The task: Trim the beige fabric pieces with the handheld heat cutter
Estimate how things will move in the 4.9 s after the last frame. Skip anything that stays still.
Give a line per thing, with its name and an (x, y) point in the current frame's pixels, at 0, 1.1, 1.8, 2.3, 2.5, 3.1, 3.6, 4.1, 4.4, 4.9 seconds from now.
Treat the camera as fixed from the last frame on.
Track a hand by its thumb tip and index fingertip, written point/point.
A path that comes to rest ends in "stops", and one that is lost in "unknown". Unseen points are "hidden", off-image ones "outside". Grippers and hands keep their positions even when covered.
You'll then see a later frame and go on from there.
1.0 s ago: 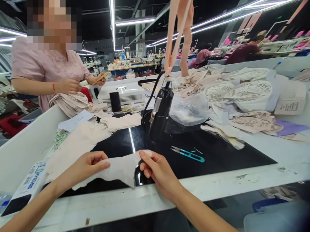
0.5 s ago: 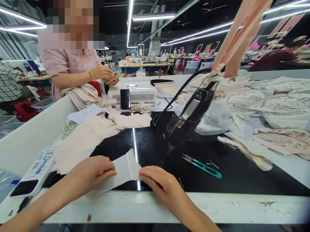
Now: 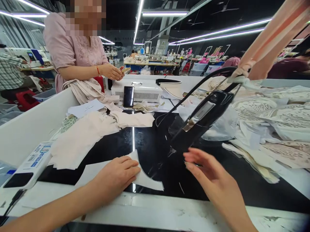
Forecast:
black handheld heat cutter: (201, 121) (176, 119) (177, 121) (177, 120) (177, 120) (182, 119) (179, 122) (179, 122) (176, 123) (182, 117)
left hand: (136, 175)/(141, 174) (147, 175)/(153, 173) (149, 176)/(155, 174) (146, 180)/(153, 176) (147, 181)/(153, 175) (147, 179)/(152, 174) (147, 178)/(152, 174) (148, 177)/(153, 174) (147, 178)/(153, 175) (139, 168)/(144, 162)
right hand: (186, 162)/(187, 150) (164, 124)/(169, 120) (165, 129)/(168, 122) (164, 129)/(167, 122) (164, 129)/(166, 122) (168, 128)/(170, 121) (163, 130)/(167, 127) (161, 129)/(164, 126) (159, 131)/(162, 126) (159, 130)/(170, 126)

